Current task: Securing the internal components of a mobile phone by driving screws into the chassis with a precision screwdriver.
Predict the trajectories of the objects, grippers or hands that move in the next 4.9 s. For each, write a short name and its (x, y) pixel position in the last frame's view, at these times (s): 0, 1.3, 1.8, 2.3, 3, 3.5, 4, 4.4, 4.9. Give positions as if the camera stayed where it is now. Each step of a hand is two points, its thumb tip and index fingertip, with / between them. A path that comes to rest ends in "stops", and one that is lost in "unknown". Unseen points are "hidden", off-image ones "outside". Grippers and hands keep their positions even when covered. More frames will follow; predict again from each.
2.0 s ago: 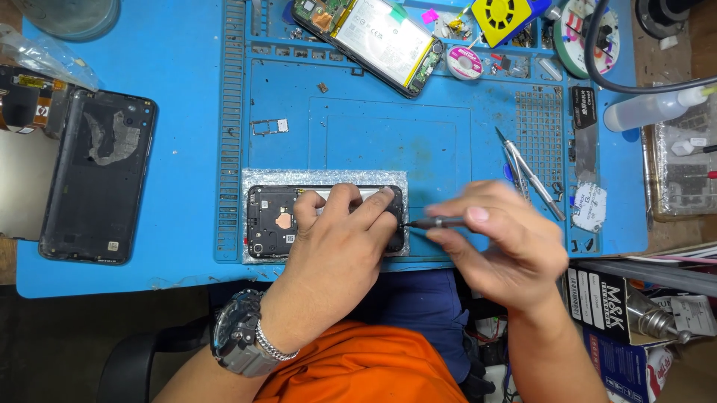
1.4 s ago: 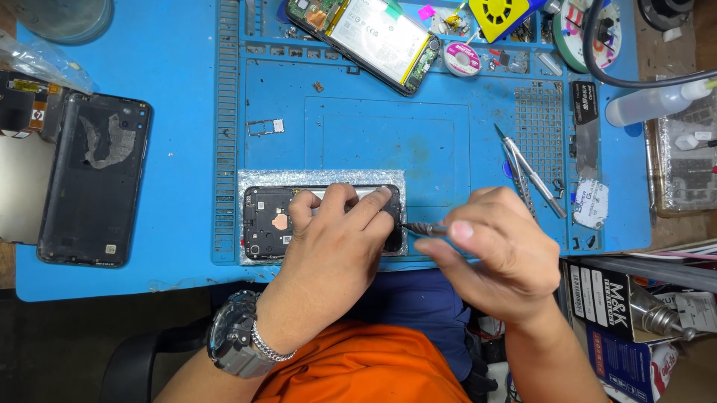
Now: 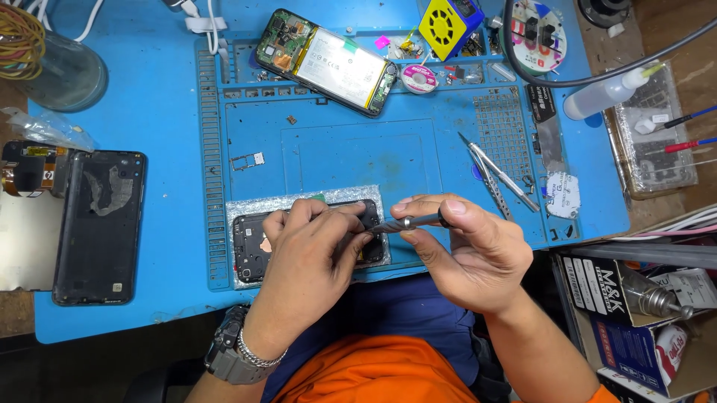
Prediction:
silver precision screwdriver with black cap: (408, 223) (371, 191) (373, 189) (371, 174) (314, 126) (375, 184) (394, 192) (385, 208) (378, 250)
left hand: (367, 238)/(356, 239) (377, 256)/(370, 232) (375, 255)/(367, 236) (374, 260)/(365, 240) (308, 230)/(307, 222) (311, 225)/(308, 216) (321, 229)/(320, 229) (324, 229)/(320, 234) (337, 239)/(340, 235)
right hand: (410, 240)/(451, 206) (373, 203)/(380, 168) (374, 199)/(384, 169) (373, 186)/(382, 143) (317, 131)/(334, 74) (383, 192)/(443, 119) (392, 209)/(455, 143) (387, 224)/(442, 180) (383, 256)/(417, 253)

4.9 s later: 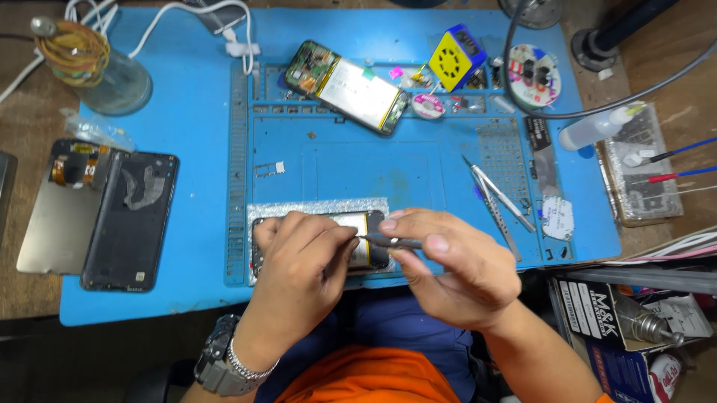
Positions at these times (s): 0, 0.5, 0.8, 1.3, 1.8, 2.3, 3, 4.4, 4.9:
silver precision screwdriver with black cap: (395, 242) (429, 260) (425, 255) (411, 258) (404, 257) (392, 263) (392, 277) (440, 266) (440, 263)
left hand: (353, 240)/(356, 236) (367, 255)/(367, 263) (369, 258)/(371, 259) (356, 259)/(357, 269) (345, 265)/(361, 256) (351, 292)/(362, 269) (355, 294)/(361, 280) (344, 267)/(367, 253) (387, 259)/(376, 258)
right hand: (398, 252)/(431, 241) (436, 273)/(470, 240) (432, 268)/(463, 236) (425, 270)/(445, 243) (418, 266)/(438, 240) (403, 273)/(412, 256) (398, 288)/(407, 277) (453, 276)/(504, 257) (442, 275)/(495, 259)

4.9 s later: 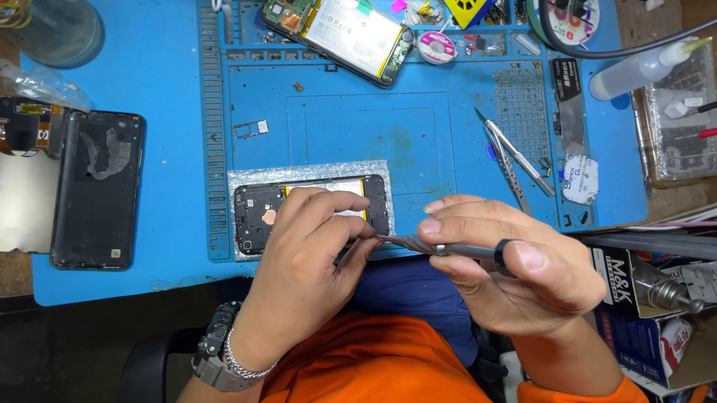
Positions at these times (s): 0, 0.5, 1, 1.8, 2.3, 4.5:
silver precision screwdriver with black cap: (441, 249) (437, 238) (422, 175) (394, 192) (398, 186) hidden
left hand: (381, 235)/(367, 236) (388, 242)/(375, 211) (379, 261)/(369, 214) (377, 259)/(368, 212) (379, 262)/(371, 213) (245, 256)/(243, 230)
right hand: (444, 260)/(514, 249) (439, 250)/(499, 246) (423, 187)/(457, 148) (400, 205)/(403, 187) (400, 194)/(408, 173) outside

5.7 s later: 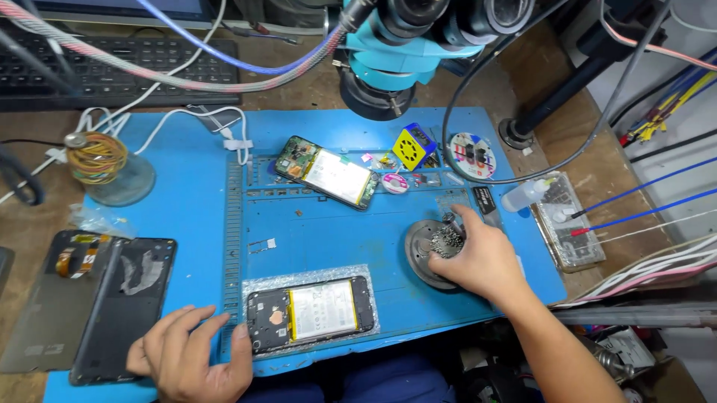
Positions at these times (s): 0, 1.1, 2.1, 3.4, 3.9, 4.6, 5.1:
silver precision screwdriver with black cap: (455, 221) (495, 231) (549, 257) (517, 258) stops
left hand: (241, 321)/(227, 319) (229, 323)/(217, 314) (241, 314)/(222, 316) (397, 306)/(387, 294) (438, 257)/(442, 240) (455, 233)/(448, 234) (463, 238)/(465, 239)
right hand: (434, 257)/(453, 207) (504, 248)/(495, 213) (535, 256)/(600, 241) (506, 259)/(552, 255) (510, 262)/(549, 258) (507, 261)/(545, 256) (505, 260)/(543, 254)

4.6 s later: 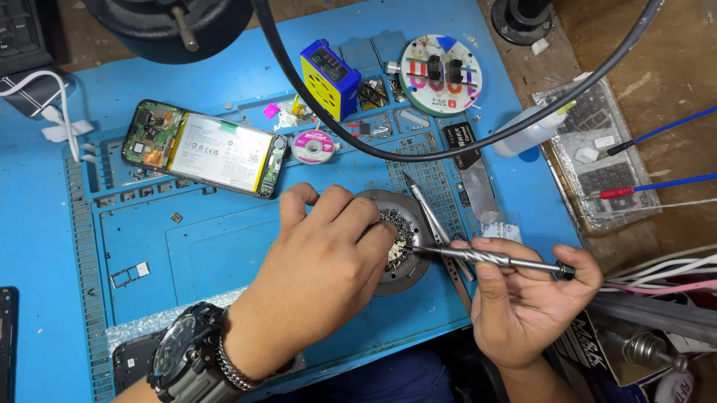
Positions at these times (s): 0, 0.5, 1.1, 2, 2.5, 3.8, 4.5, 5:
silver precision screwdriver with black cap: (493, 259) (493, 261) (500, 396) outside (386, 340) (355, 329) (317, 354) outside
tiny screw: hidden hidden (361, 344) outside (314, 374) (285, 354) hidden hidden
left hand: (387, 243)/(376, 245) (377, 276)/(386, 270) (354, 346)/(352, 349) outside outside (254, 377)/(245, 380) (243, 254)/(254, 271) (189, 293)/(209, 306)
right hand: (486, 266)/(549, 258) (484, 264)/(545, 260) (489, 397)/outside outside (386, 358)/(457, 282) (357, 336)/(415, 300) (328, 354)/(341, 350) outside

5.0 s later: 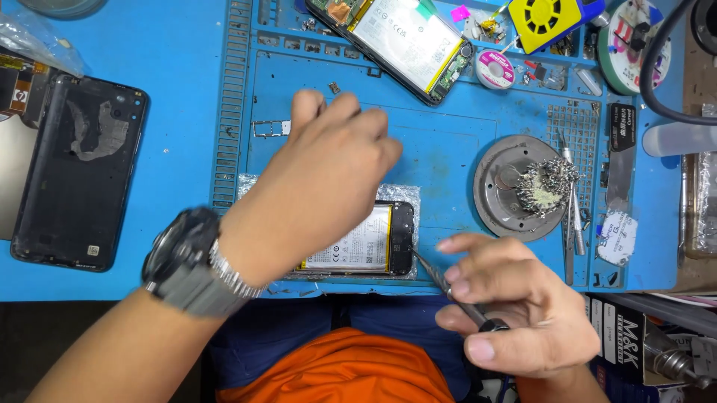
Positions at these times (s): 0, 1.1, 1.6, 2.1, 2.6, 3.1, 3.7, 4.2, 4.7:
silver precision screwdriver with black cap: (457, 293) (490, 252) (443, 201) (422, 213) (419, 221) (416, 216) (446, 194) (451, 199) (474, 226)
left hand: (343, 166)/(360, 185) (390, 265)/(381, 254) (368, 172)/(387, 145) (367, 183)/(394, 149) (373, 179)/(394, 150) (370, 153)/(371, 167) (383, 140)/(383, 158) (372, 147)/(378, 167) (384, 148)/(399, 160)
right hand: (442, 325)/(469, 349) (502, 265)/(579, 240) (453, 253)/(454, 262) (422, 270)/(419, 281) (422, 294)/(421, 245) (412, 270)/(411, 273) (461, 220)/(460, 232) (465, 225)/(462, 228) (484, 258)/(482, 263)

